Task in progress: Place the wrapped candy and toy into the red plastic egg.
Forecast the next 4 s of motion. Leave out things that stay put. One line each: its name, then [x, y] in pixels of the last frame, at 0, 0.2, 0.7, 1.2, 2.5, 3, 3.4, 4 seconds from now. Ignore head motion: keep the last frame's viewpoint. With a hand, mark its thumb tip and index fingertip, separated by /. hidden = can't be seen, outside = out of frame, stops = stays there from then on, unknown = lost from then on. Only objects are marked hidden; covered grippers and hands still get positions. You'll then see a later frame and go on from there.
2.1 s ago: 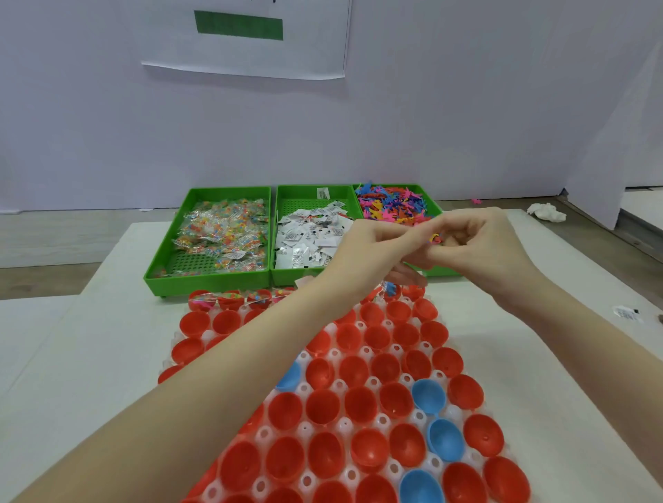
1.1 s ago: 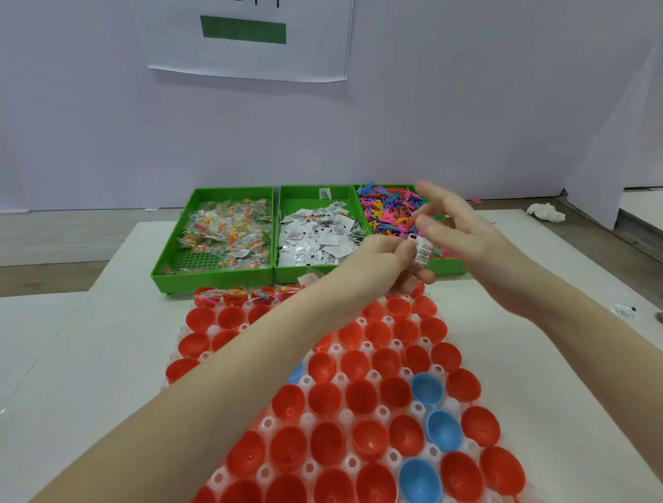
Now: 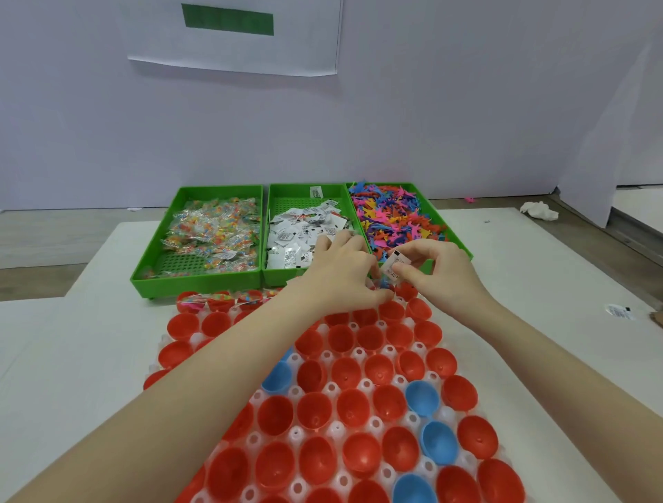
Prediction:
small white sachet: [395, 263] [394, 265] [381, 286] [377, 285] [381, 284] stops
left hand: [397, 286]/[376, 274] [396, 287]/[379, 276] [396, 293]/[375, 282] [396, 293]/[369, 284] [394, 290]/[370, 284] [309, 206]/[299, 210] [209, 261]/[191, 269] [213, 257]/[195, 251]
right hand: [392, 260]/[388, 248] [391, 261]/[387, 254] [382, 278]/[378, 277] [381, 292]/[376, 279] [378, 289]/[369, 257] [396, 247]/[407, 228] [401, 237]/[405, 230] [410, 215]/[398, 209]

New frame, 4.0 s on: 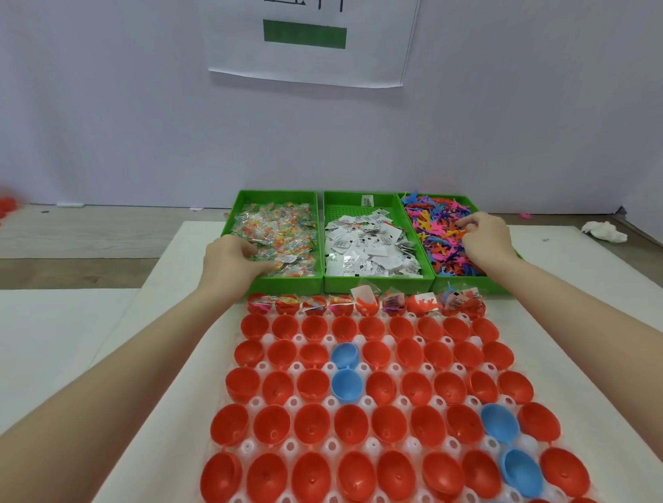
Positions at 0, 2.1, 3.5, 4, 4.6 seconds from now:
green plastic toy: hidden hidden [356, 265] [344, 262] [267, 282]
small white sachet: hidden [404, 234] [333, 287] [344, 285] [271, 294]
left hand: [275, 260]/[258, 253] [204, 425]/[225, 442] [334, 299]/[329, 288] [343, 295]/[334, 264] [255, 296]/[231, 294]
right hand: [471, 230]/[456, 223] [392, 238]/[400, 235] [339, 256]/[309, 208] [338, 238]/[340, 178] [259, 288]/[250, 262]

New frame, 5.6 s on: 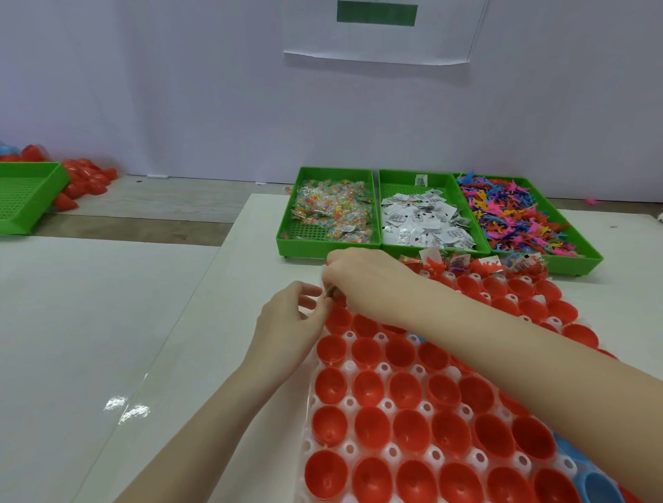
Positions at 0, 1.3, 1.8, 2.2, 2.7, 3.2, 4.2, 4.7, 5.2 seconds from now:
dark blue plastic toy: hidden hidden hidden hidden hidden hidden [442, 234] [409, 239] hidden
small white sachet: hidden hidden hidden hidden [466, 211] [464, 193] [402, 249] [413, 246] hidden
left hand: [330, 289]/[322, 286] [353, 228]/[336, 227] [337, 230]/[329, 226] [326, 191]/[327, 199] [369, 201]/[376, 208] [390, 208]/[396, 216] [407, 257]/[422, 259] [416, 252]/[435, 246] [382, 241]/[375, 198]
right hand: [338, 279]/[324, 281] [505, 213]/[503, 216] [460, 214]/[458, 221] [430, 232]/[437, 231] [457, 187]/[468, 200] [456, 173]/[468, 182] [425, 223]/[392, 205] [408, 217]/[395, 191] [377, 236]/[371, 229]

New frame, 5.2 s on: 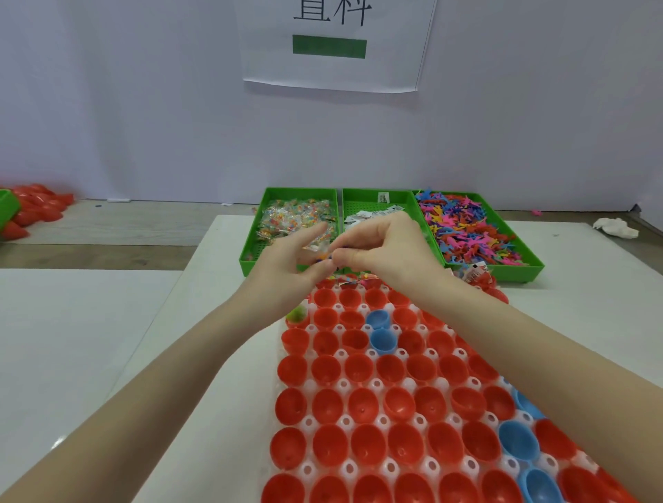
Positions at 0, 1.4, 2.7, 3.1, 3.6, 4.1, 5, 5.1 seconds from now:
pink plastic toy: hidden hidden hidden [435, 233] [405, 217] [407, 223] [371, 257] [359, 263]
small white sachet: hidden hidden hidden hidden [372, 242] [372, 247] [365, 259] [360, 257]
left hand: [337, 260]/[330, 218] [321, 239]/[312, 236] [304, 229]/[298, 229] [310, 221]/[305, 222] [375, 215]/[396, 237] [373, 244]/[386, 245] [372, 246]/[391, 248] [362, 248]/[376, 239]
right hand: [333, 256]/[326, 249] [389, 224]/[388, 229] [421, 224]/[435, 247] [413, 242]/[419, 245] [369, 228]/[368, 236] [401, 217]/[377, 202] [367, 238]/[354, 229] [358, 245]/[349, 233]

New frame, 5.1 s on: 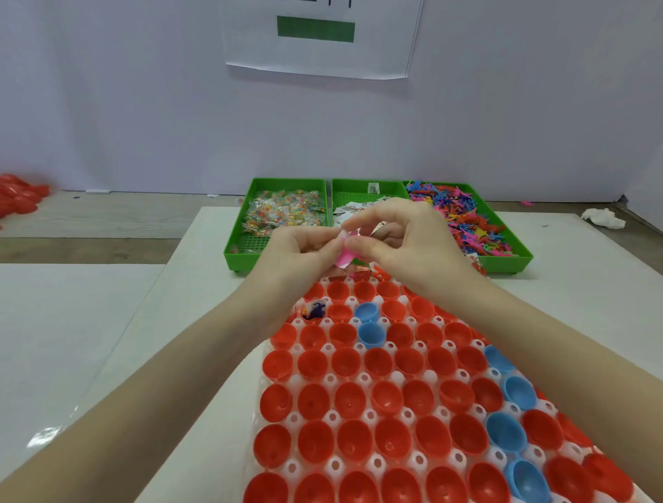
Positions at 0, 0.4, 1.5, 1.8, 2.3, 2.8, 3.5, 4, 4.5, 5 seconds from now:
pink plastic toy: [346, 255] [344, 287] [342, 307] stops
small white sachet: [347, 249] [345, 266] [341, 301] stops
small white sachet: hidden hidden hidden hidden hidden hidden hidden [395, 231] [408, 208] [374, 201]
clear candy packet with barcode label: [307, 241] [307, 241] [307, 241] [307, 241] hidden hidden [303, 223] hidden hidden hidden
left hand: [348, 239]/[363, 230] [348, 284]/[340, 267] [310, 236]/[300, 244] [303, 229]/[301, 225] [320, 241]/[308, 243] [288, 221]/[286, 227] [304, 216]/[301, 208] [301, 236]/[293, 237] [307, 243]/[291, 250] [333, 214]/[320, 199]
right hand: [344, 236]/[335, 224] [341, 289]/[332, 285] [446, 202]/[444, 204] [469, 246]/[475, 244] [482, 209]/[483, 214] [482, 211]/[465, 203] [378, 244]/[382, 243] [393, 233]/[397, 219] [406, 201]/[404, 202] [375, 198]/[377, 194]

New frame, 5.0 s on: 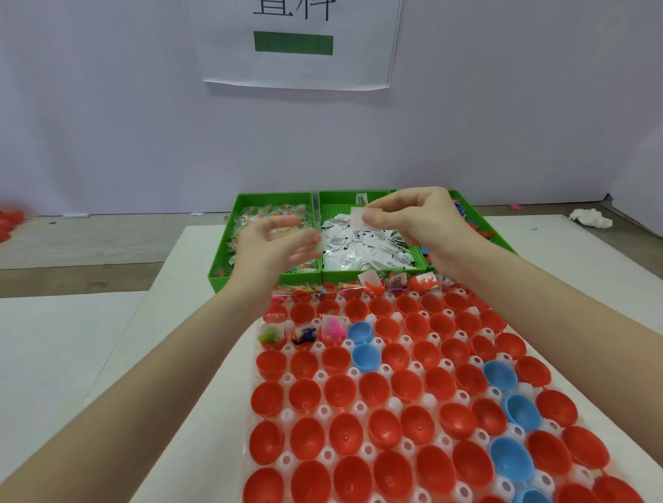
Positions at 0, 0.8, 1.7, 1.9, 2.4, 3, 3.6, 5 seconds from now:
green plastic toy: hidden [408, 253] [383, 255] [387, 251] [370, 261] [363, 309] hidden [360, 336]
small white sachet: [360, 218] [361, 273] [371, 258] [370, 265] [380, 272] [366, 310] hidden [364, 327]
left hand: [320, 232]/[305, 218] [352, 270]/[353, 259] [390, 265]/[386, 241] [399, 272]/[389, 246] [391, 278]/[387, 257] [361, 328]/[347, 297] [366, 332]/[348, 307] [264, 253]/[262, 248]
right hand: [361, 214]/[364, 210] [390, 247]/[367, 214] [373, 221]/[405, 173] [381, 216]/[388, 195] [367, 239]/[371, 216] [363, 298]/[354, 293] [360, 327]/[348, 327] [488, 232]/[481, 222]

